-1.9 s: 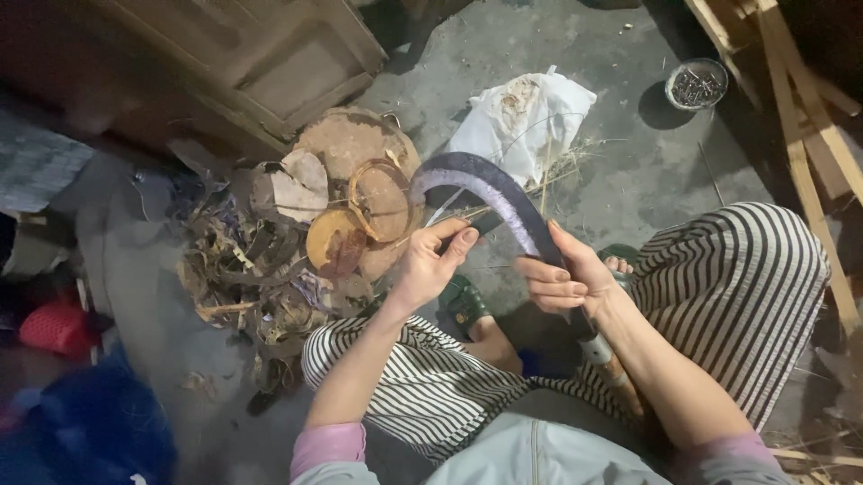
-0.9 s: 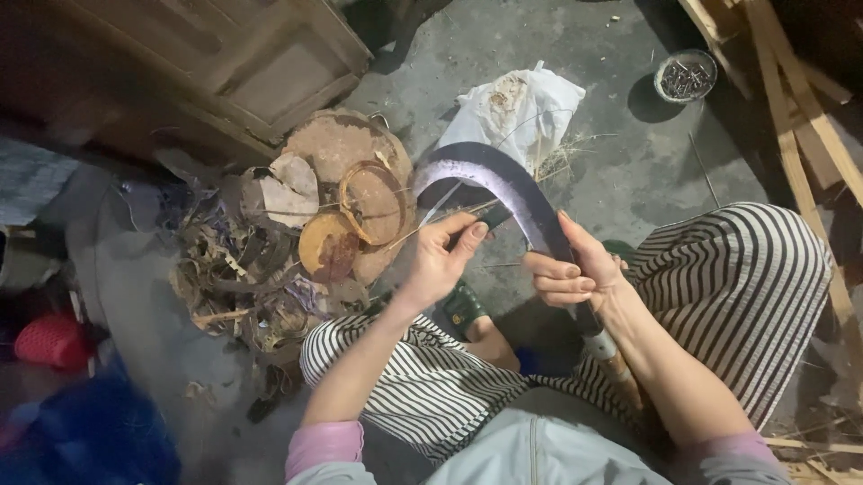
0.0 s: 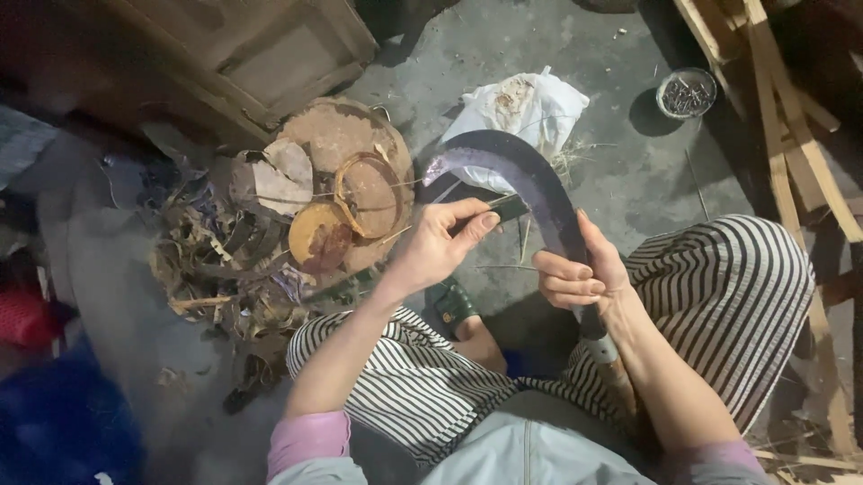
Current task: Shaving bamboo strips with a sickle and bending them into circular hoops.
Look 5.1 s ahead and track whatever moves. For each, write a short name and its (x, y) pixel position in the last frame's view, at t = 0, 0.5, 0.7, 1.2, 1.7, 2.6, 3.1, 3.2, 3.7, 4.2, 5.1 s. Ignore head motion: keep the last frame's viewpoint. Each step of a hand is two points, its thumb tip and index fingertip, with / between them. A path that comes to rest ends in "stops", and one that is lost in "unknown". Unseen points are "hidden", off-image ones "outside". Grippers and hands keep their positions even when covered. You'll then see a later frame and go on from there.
short-handled curved sickle: (566, 240) (566, 238) (564, 238) (564, 234) (551, 233) (555, 238) (553, 247) (551, 248) stops
long bamboo strip, green on one side: (394, 264) (398, 266) (391, 266) (397, 272) (392, 273) (404, 279) (397, 277) (397, 279) (399, 285) (374, 279) (397, 293)
left hand: (491, 219)/(490, 236) (500, 220)/(501, 239) (495, 213)/(499, 231) (498, 213)/(505, 227) (488, 213)/(493, 229) (493, 223)/(498, 240) (486, 230)/(489, 240) (484, 229)/(490, 239) (483, 234)/(485, 245) (470, 237)/(468, 248) (481, 239)/(483, 256)
right hand: (588, 202)/(551, 238) (587, 204)/(552, 234) (584, 206)/(549, 230) (583, 196)/(556, 232) (570, 198)/(563, 249) (576, 197)/(578, 259) (575, 202)/(576, 267) (573, 199)/(574, 268) (574, 206)/(577, 273) (573, 215)/(565, 278) (571, 212)/(556, 271)

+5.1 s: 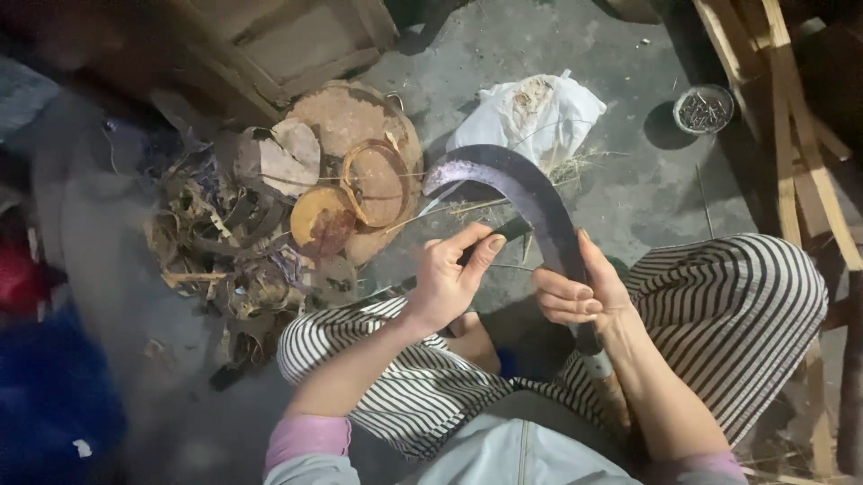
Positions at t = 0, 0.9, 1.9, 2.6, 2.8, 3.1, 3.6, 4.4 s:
short-handled curved sickle: (562, 255) (577, 249) (601, 248) (583, 251) stops
long bamboo strip, green on one side: (409, 284) (422, 285) (444, 270) (418, 261) (416, 264) (407, 252) (421, 266) (422, 274)
left hand: (498, 237)/(498, 254) (511, 232)/(511, 253) (546, 223)/(538, 232) (516, 226)/(513, 238) (514, 229)/(514, 236) (518, 226)/(518, 232) (519, 232)/(520, 231) (519, 228)/(522, 240)
right hand: (589, 217)/(570, 274) (604, 216)/(581, 264) (627, 218)/(606, 255) (612, 214)/(604, 280) (613, 216)/(602, 281) (617, 219)/(595, 276) (618, 217)/(595, 277) (612, 216)/(586, 271)

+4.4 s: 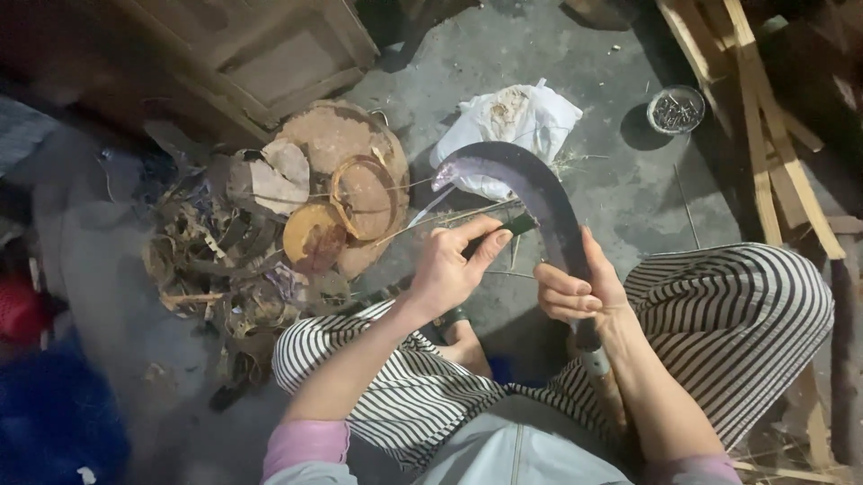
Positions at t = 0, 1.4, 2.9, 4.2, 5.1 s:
short-handled curved sickle: (566, 251) (550, 256) (536, 264) (537, 263) (542, 257)
long bamboo strip, green on one side: (409, 282) (391, 275) (377, 270) (387, 279) (405, 292)
left hand: (500, 230)/(505, 242) (490, 233)/(483, 252) (469, 238)/(458, 256) (477, 242)/(476, 256) (487, 239)/(487, 259)
right hand: (592, 214)/(570, 269) (571, 220)/(559, 264) (553, 223)/(554, 280) (557, 221)/(555, 283) (566, 217)/(561, 279)

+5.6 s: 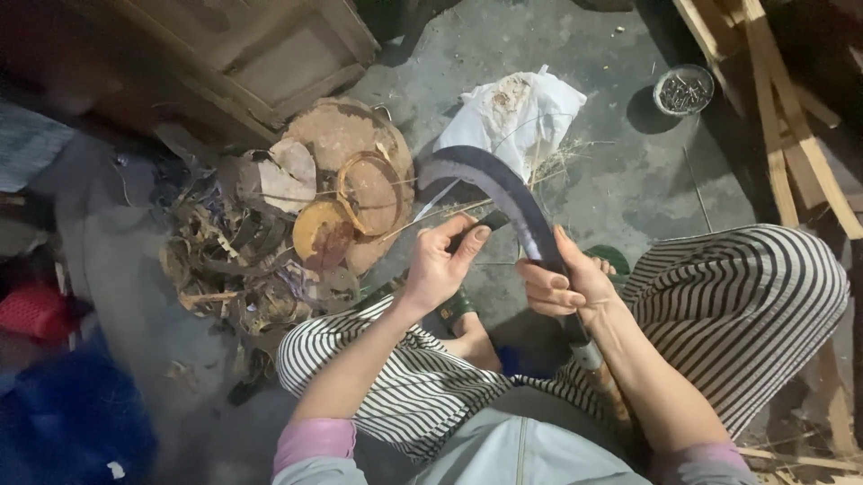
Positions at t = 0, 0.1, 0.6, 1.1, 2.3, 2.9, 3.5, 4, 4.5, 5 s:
short-handled curved sickle: (543, 248) (542, 247) (529, 245) (556, 225) (516, 265) (507, 277) (516, 254) (505, 250) (561, 216) (547, 242)
long bamboo strip, green on one side: (402, 279) (402, 277) (400, 276) (328, 239) (297, 303) (296, 313) (348, 289) (361, 260) (395, 235) (348, 259)
left hand: (484, 227)/(481, 247) (484, 226)/(481, 245) (495, 237)/(475, 241) (354, 208)/(378, 195) (450, 245)/(434, 283) (456, 246)/(437, 286) (465, 257)/(457, 219) (463, 232)/(460, 229) (268, 187)/(263, 175) (459, 222)/(464, 214)
right hand: (562, 210)/(557, 262) (561, 208)/(559, 266) (535, 216)/(512, 227) (552, 196)/(541, 165) (527, 224)/(515, 272) (515, 242)/(522, 291) (527, 227)/(503, 251) (512, 232)/(479, 217) (573, 188)/(545, 191) (561, 198)/(535, 240)

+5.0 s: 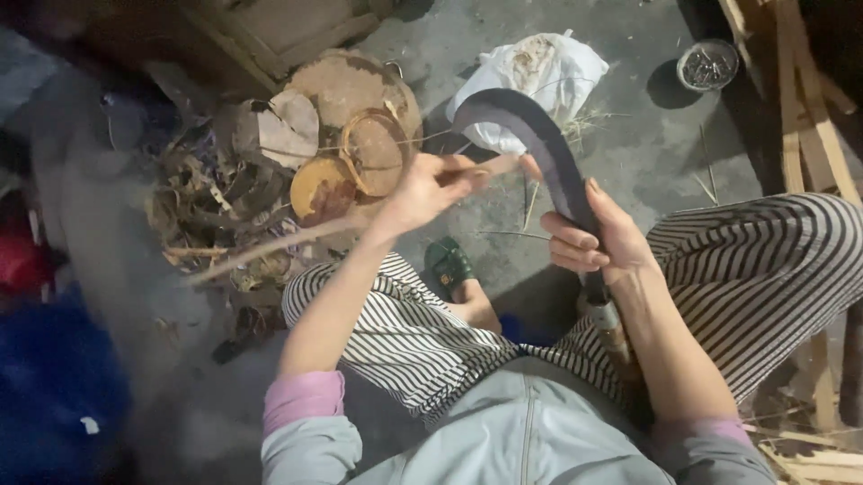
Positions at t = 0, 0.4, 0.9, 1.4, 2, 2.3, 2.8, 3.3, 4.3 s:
short-handled curved sickle: (576, 209) (554, 219) (539, 237) (531, 239) (536, 236) stops
long bamboo strip, green on one side: (353, 220) (315, 237) (271, 247) (264, 244) (275, 265) (295, 273) (299, 271) (301, 269) (378, 242)
left hand: (473, 188)/(479, 180) (471, 210)/(462, 210) (464, 209)/(454, 214) (456, 215)/(451, 218) (467, 215)/(463, 216) (474, 217)/(470, 214) (476, 216)/(472, 214) (490, 214)/(481, 217) (470, 222)/(463, 214)
right hand: (596, 163)/(564, 207) (577, 173)/(563, 231) (554, 192)/(559, 248) (545, 199)/(553, 250) (548, 195)/(547, 245) (549, 195)/(549, 242) (552, 186)/(562, 244) (553, 186)/(561, 238) (558, 193)/(536, 242)

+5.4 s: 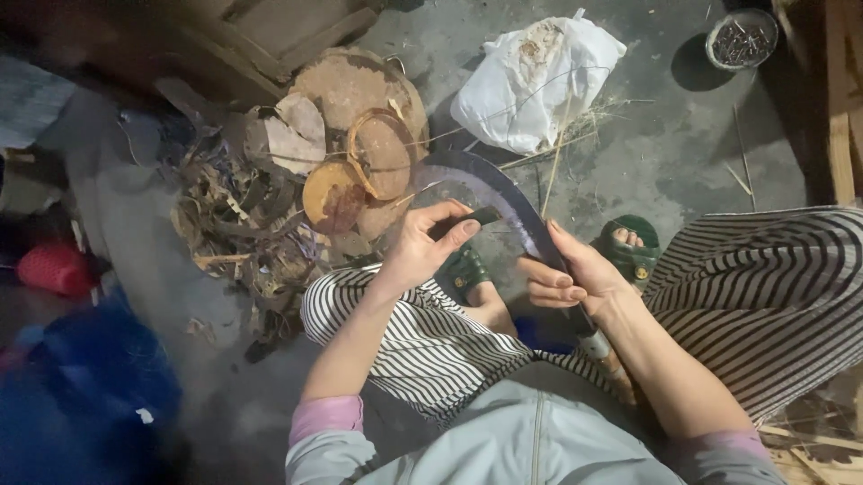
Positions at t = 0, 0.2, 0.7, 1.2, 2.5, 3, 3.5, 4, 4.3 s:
short-handled curved sickle: (541, 248) (544, 246) (574, 213) (527, 224) (575, 254) hidden hidden hidden hidden
long bamboo strip, green on one side: (383, 257) (384, 259) (378, 255) (333, 225) (323, 208) (306, 201) (417, 209) (323, 182) (334, 143)
long-handled billhook: hidden hidden hidden hidden hidden (712, 420) (780, 335) (837, 199) (700, 222)
left hand: (475, 219)/(474, 226) (479, 222)/(478, 232) (475, 219)/(471, 232) (431, 163)/(437, 151) (443, 74)/(424, 38) (524, 148)/(465, 105) (515, 186)/(540, 143) (459, 63)/(456, 85) (471, 39)/(447, 87)
right hand: (555, 205)/(552, 264) (556, 203)/(554, 261) (588, 192)/(546, 190) (503, 220)/(524, 198) (666, 154)/(655, 110) (693, 302)/(615, 149) (849, 255)/(796, 79) (839, 71)/(788, 18) (656, 160)/(653, 181)

